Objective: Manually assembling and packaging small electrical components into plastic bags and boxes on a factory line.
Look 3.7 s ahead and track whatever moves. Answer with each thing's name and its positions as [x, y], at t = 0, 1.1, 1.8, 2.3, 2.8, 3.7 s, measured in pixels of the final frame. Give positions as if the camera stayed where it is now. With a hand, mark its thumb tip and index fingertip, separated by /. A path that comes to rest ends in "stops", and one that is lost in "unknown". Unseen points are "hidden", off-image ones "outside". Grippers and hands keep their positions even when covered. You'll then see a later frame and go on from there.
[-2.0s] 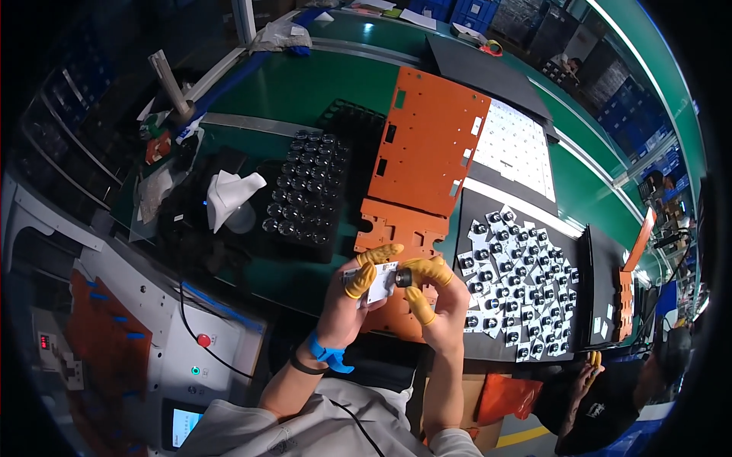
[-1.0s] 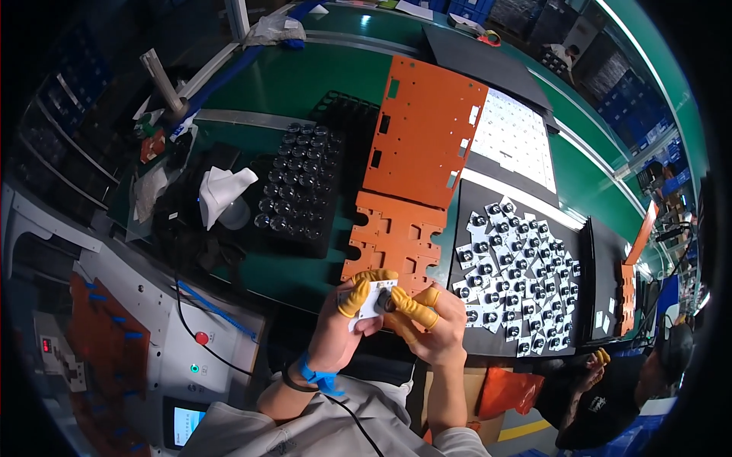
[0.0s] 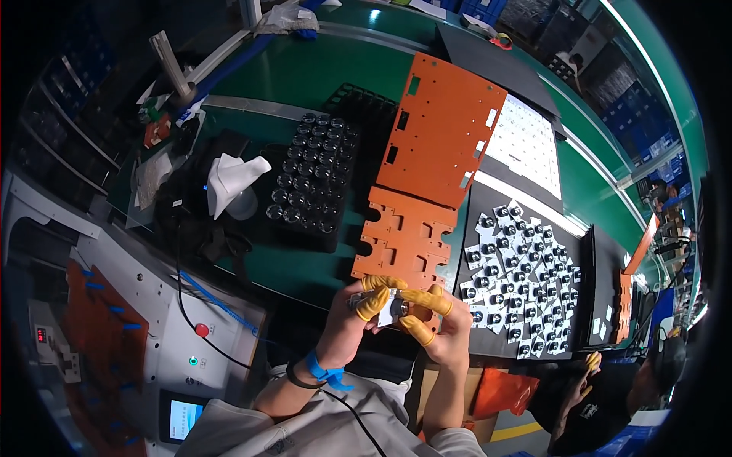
white square circuit board: [390, 307] [412, 324] [471, 244] [443, 235] stops
stack of white circuit boards: [359, 302] [389, 333] [360, 295] [361, 294] [344, 289] [347, 302]
black round lens: [400, 307] [420, 323] hidden hidden hidden hidden
left hand: [381, 288]/[397, 285] [389, 293]/[414, 306] [382, 289]/[393, 275] [384, 289]/[392, 275] [360, 294]/[358, 256] [333, 288]/[359, 274]
right hand: [400, 320]/[406, 293] [427, 320]/[430, 309] [476, 252]/[480, 247] [450, 237]/[454, 252] [441, 237]/[461, 244] [330, 176]/[347, 170]

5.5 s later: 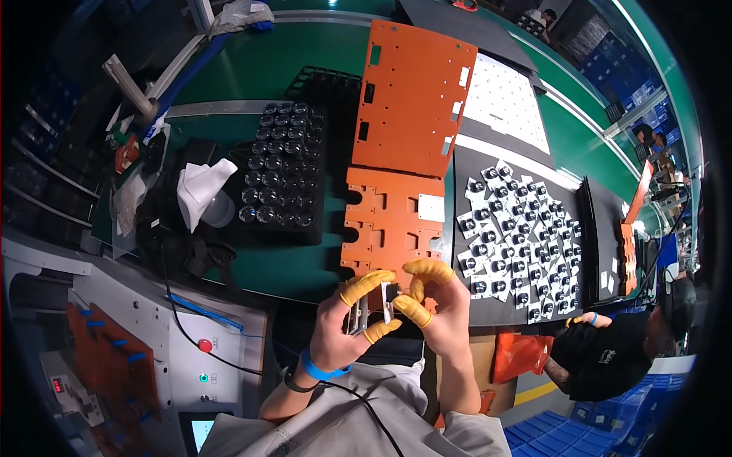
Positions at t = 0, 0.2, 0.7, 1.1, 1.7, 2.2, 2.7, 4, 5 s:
white square circuit board: [387, 302] [384, 306] [384, 316] [435, 237] [428, 243] stops
white square circuit board: hidden hidden hidden hidden hidden hidden hidden [320, 297] [334, 291]
stack of white circuit boards: [359, 313] [355, 315] [368, 331] [371, 327] [363, 320] [368, 322] [323, 318] [299, 307] [313, 300]
black round lens: [393, 294] [394, 300] [398, 310] hidden hidden hidden hidden hidden hidden
black round lens: hidden hidden hidden hidden hidden hidden [325, 159] [349, 292] [351, 290]
left hand: [393, 320]/[384, 275] [384, 324]/[387, 279] [352, 301]/[397, 311] [372, 313]/[404, 322] [358, 302]/[398, 316] [360, 313]/[402, 317] [324, 335]/[349, 304] [322, 323]/[312, 261] [335, 300]/[326, 263]
right hand: [392, 298]/[400, 280] [397, 318]/[401, 288] [391, 323]/[397, 293] [446, 240]/[453, 233] [437, 242]/[442, 260] [441, 241]/[458, 253] [311, 164]/[326, 150] [356, 298]/[343, 277] [358, 303]/[353, 274]

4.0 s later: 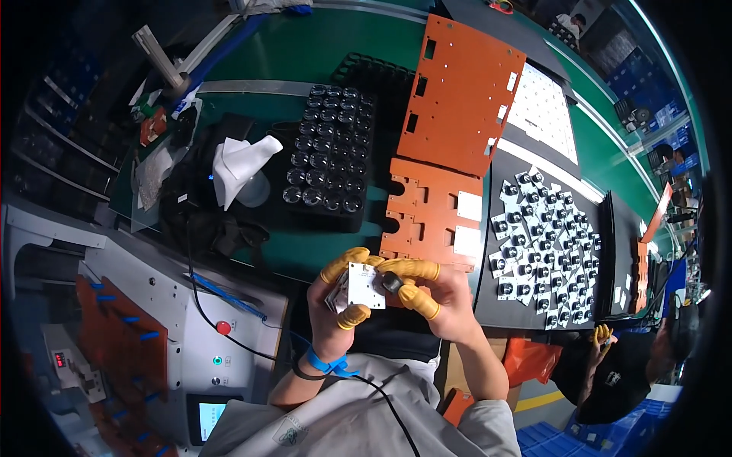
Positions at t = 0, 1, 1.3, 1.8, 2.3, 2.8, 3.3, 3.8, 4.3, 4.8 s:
white square circuit board: [365, 286] [376, 280] [380, 283] [381, 286] [479, 265] [462, 278] stops
white square circuit board: hidden hidden hidden hidden hidden hidden hidden hidden [361, 292] [385, 286]
stack of white circuit boards: [340, 294] [352, 288] [358, 290] [358, 289] [384, 280] [382, 273] [375, 282] [342, 276] [344, 289] [363, 282]
black round lens: hidden hidden hidden hidden hidden hidden hidden hidden [357, 113] [408, 296]
left hand: [366, 312]/[355, 248] [377, 290]/[367, 251] [390, 299]/[379, 255] [378, 293]/[386, 261] [417, 279]/[413, 256] [404, 264]/[412, 253] [401, 306]/[385, 253] [339, 287]/[365, 263] [341, 283]/[369, 268] [378, 298]/[388, 255]
right hand: [397, 289]/[386, 266] [397, 293]/[396, 264] [399, 298]/[398, 274] [395, 311]/[402, 282] [481, 275]/[487, 261] [469, 281]/[468, 294] [465, 254]/[478, 261] [357, 126]/[370, 117] [352, 121]/[371, 117] [411, 305]/[412, 283]

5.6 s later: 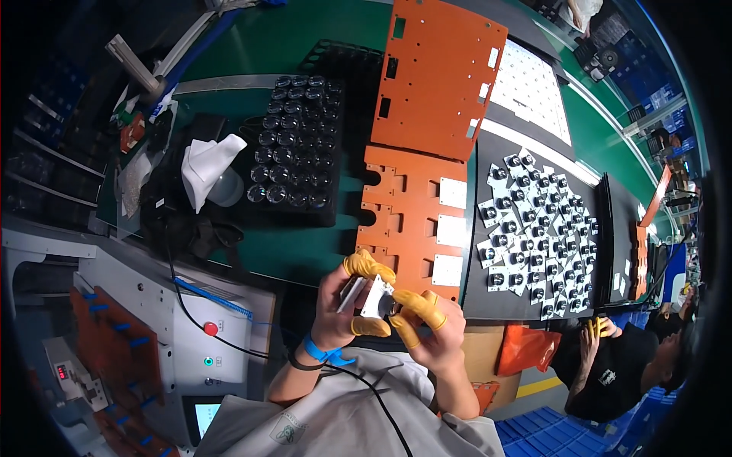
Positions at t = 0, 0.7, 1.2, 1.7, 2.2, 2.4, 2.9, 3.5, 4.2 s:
white square circuit board: [375, 298] [409, 299] [416, 299] [319, 267] [321, 261] [342, 254] [375, 226] [386, 199] [379, 191]
stack of white circuit boards: [350, 294] [382, 298] [373, 306] [289, 285] [293, 277] [312, 267] [352, 243] [365, 214] hidden
black round lens: [389, 305] [420, 305] [422, 293] hidden hidden hidden hidden hidden hidden
left hand: [387, 336]/[378, 269] [431, 322]/[405, 274] [393, 295]/[402, 293] [303, 266]/[305, 262] [310, 260]/[308, 260] [333, 252]/[327, 255] [360, 233]/[352, 227] [368, 222]/[358, 202] [358, 207]/[350, 194]
right hand: [394, 315]/[404, 294] [401, 311]/[429, 295] [405, 300]/[428, 276] [359, 316]/[367, 274] [347, 303]/[344, 267] [363, 314]/[358, 282] [376, 322]/[373, 301] [378, 322]/[380, 300] [380, 325]/[386, 292]

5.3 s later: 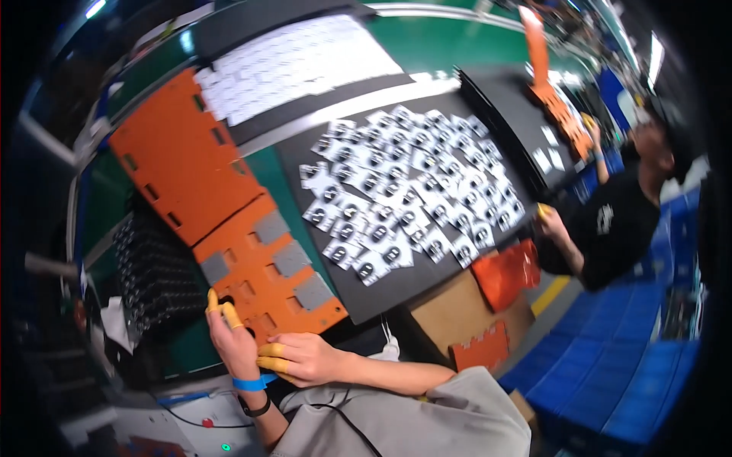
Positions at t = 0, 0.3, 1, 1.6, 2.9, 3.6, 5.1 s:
small orange fixture plate: [480, 348] [480, 348] [477, 347] [475, 347] [381, 392] [358, 372] [339, 383]
left hand: [226, 305]/[213, 291] [223, 319]/[208, 287] [212, 354]/[200, 331] [336, 376]/[345, 362] [360, 386]/[360, 371] [322, 372]/[326, 361] [332, 366]/[335, 351]
right hand: [277, 368]/[262, 357] [317, 362]/[306, 356] [476, 339]/[485, 339] [486, 349]/[484, 347] [401, 381]/[394, 373] [486, 300]/[496, 303] [506, 263]/[528, 262]

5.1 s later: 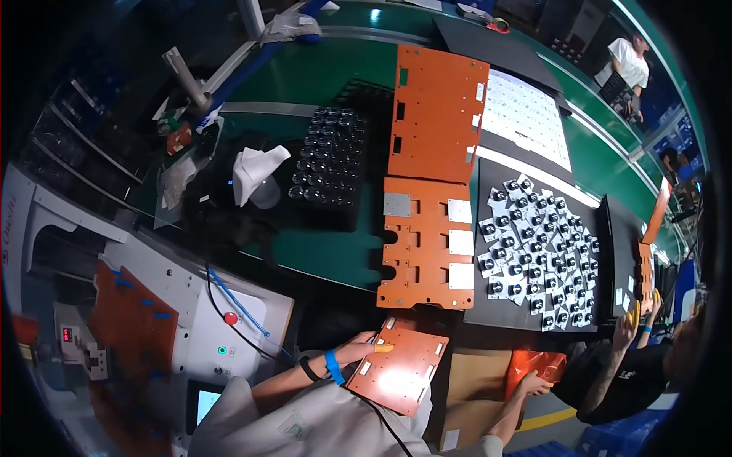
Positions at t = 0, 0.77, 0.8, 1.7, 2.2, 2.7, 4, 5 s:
stack of white circuit boards: hidden hidden hidden [380, 347] hidden hidden [346, 262] [346, 262]
small orange fixture plate: [397, 366] [392, 366] [392, 365] [478, 415] [483, 405] [483, 407] [439, 405] hidden
black tray of lenses: [329, 159] [329, 159] [329, 159] [329, 159] [329, 159] [329, 159] [346, 158] [351, 158]
left hand: [392, 350]/[398, 340] [385, 351]/[389, 345] [385, 350]/[389, 345] [383, 351]/[404, 339] [350, 302]/[354, 281] [357, 271]/[366, 245] [298, 166]/[317, 158] [314, 149]/[330, 145]
right hand: [535, 372]/[549, 383] [424, 355]/[417, 355] [422, 356]/[417, 354] [480, 423]/[481, 416] [476, 413]/[460, 412] [450, 392]/[451, 401] [385, 152]/[361, 157] [384, 145]/[362, 149]

